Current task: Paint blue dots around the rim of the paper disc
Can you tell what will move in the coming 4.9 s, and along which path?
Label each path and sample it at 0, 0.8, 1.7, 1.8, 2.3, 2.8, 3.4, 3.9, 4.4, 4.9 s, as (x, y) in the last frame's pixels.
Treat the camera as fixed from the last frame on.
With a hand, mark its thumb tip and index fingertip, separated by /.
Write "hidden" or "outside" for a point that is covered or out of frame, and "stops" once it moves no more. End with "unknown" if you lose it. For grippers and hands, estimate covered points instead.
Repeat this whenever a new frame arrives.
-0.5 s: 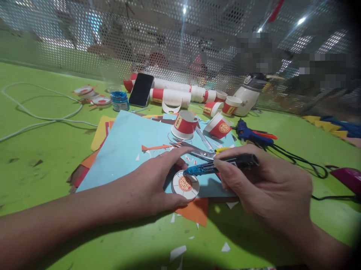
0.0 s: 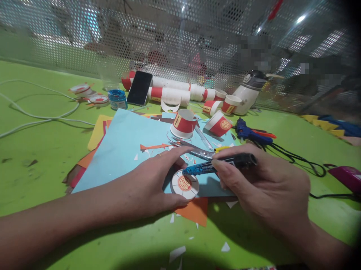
black marker with blue paint-covered tip: (220, 165) (220, 167) (224, 166) (223, 166) (222, 168) (222, 170) (229, 166) (220, 169) (219, 169) (215, 173)
left hand: (184, 198)/(195, 150) (184, 199)/(194, 150) (185, 198)/(196, 153) (185, 199)/(196, 153) (186, 199)/(194, 151) (185, 198)/(193, 149) (187, 197)/(198, 158) (188, 197)/(199, 159) (187, 198)/(200, 159) (185, 198)/(196, 151)
right hand: (214, 161)/(215, 162) (212, 162)/(216, 169) (214, 161)/(219, 166) (213, 162)/(218, 166) (211, 162)/(217, 169) (216, 164)/(221, 171) (219, 158)/(224, 167) (214, 161)/(215, 164) (212, 164)/(215, 166) (201, 166)/(213, 178)

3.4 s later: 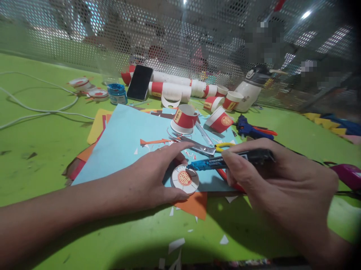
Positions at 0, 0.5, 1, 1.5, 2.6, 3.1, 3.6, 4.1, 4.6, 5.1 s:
black marker with blue paint-covered tip: (230, 160) (221, 163) (220, 163) (216, 167) (221, 161) (221, 162) (218, 159) (218, 158) (229, 157) (222, 159)
right hand: (220, 152)/(225, 161) (215, 155)/(216, 159) (213, 158)/(216, 160) (202, 160)/(214, 172) (212, 157)/(217, 162) (211, 158)/(217, 162) (207, 154)/(216, 165) (208, 152)/(216, 162) (222, 149)/(228, 160) (215, 153)/(220, 160)

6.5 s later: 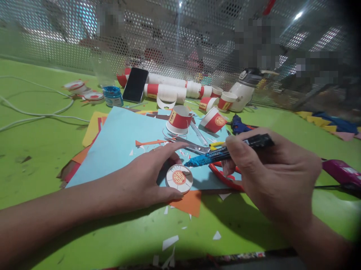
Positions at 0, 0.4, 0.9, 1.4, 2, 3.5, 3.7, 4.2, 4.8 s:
black marker with blue paint-covered tip: (227, 152) (224, 155) (218, 155) (221, 155) (225, 153) (254, 136) (249, 122) (247, 111) (234, 120)
small jar of blue paint: (113, 96) (113, 96) (113, 96) (113, 96) (113, 96) (113, 96) (113, 96) (113, 96) (109, 88)
white paper disc with orange logo: (179, 178) (179, 178) (177, 178) (177, 178) (176, 177) (184, 185) (183, 187) (187, 194) (187, 194)
left hand: (180, 191)/(187, 146) (181, 191)/(188, 147) (181, 192)/(186, 145) (180, 191)/(189, 145) (179, 187)/(191, 146) (176, 190)/(183, 144) (174, 198)/(183, 144) (104, 79)/(102, 78) (118, 89)/(112, 86)
right hand: (223, 139)/(230, 156) (219, 144)/(223, 157) (214, 146)/(218, 157) (218, 145)/(220, 155) (223, 143)/(224, 154) (267, 114)/(253, 128) (278, 98)/(251, 117) (268, 101)/(251, 111) (246, 115)/(234, 116)

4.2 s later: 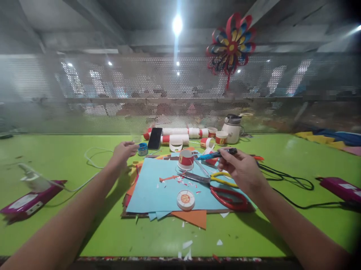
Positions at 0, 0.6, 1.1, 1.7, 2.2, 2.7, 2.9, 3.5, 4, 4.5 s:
black marker with blue paint-covered tip: (217, 154) (214, 159) (230, 157) (214, 178) (207, 185) (215, 178) (226, 159) (211, 166) (213, 167) (212, 162)
small jar of blue paint: (143, 149) (144, 148) (173, 161) (192, 186) (191, 187) (188, 183) (175, 167) (165, 166) stops
left hand: (142, 143)/(140, 142) (146, 144)/(142, 142) (177, 169)/(170, 141) (183, 195)/(191, 160) (186, 196)/(192, 162) (184, 192)/(186, 158) (179, 175)/(171, 148) (171, 170)/(163, 153) (169, 194)/(166, 165) (165, 186)/(165, 189)
right hand: (221, 150)/(221, 153) (216, 157)/(215, 156) (234, 152)/(232, 151) (210, 183)/(209, 175) (205, 189)/(202, 184) (211, 183)/(211, 176) (228, 157)/(227, 156) (214, 156)/(215, 164) (214, 154)/(217, 163) (215, 151)/(220, 161)

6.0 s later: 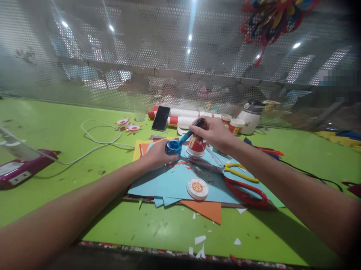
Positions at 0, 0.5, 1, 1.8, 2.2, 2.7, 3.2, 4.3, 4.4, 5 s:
black marker with blue paint-covered tip: (191, 132) (213, 133) (241, 149) (229, 167) (222, 172) stops
left hand: (177, 158)/(174, 147) (178, 159)/(173, 145) (191, 184)/(189, 167) (199, 200)/(197, 164) stops
right hand: (190, 128)/(192, 130) (215, 126)/(219, 131) (246, 136)/(247, 143) (228, 161)/(227, 167) (220, 172)/(219, 171) (217, 176)/(215, 172) (217, 176)/(215, 172) (221, 173)/(220, 172) stops

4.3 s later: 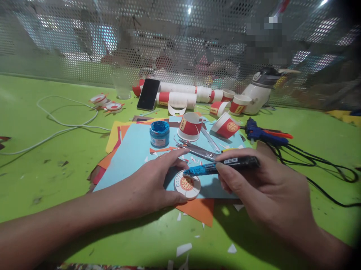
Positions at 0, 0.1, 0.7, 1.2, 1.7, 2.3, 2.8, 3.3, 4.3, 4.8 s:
black marker with blue paint-covered tip: (221, 167) (220, 167) (217, 166) (216, 168) (219, 167) (218, 166) (217, 169) (234, 172) (220, 171) (218, 171)
right hand: (217, 166)/(216, 164) (216, 166)/(215, 163) (214, 167)/(213, 165) (212, 168)/(213, 168) (215, 167)/(216, 167) (214, 167)/(214, 167) (213, 169)/(214, 172) (220, 173)/(223, 171) (214, 170)/(217, 172) (209, 169)/(217, 176)

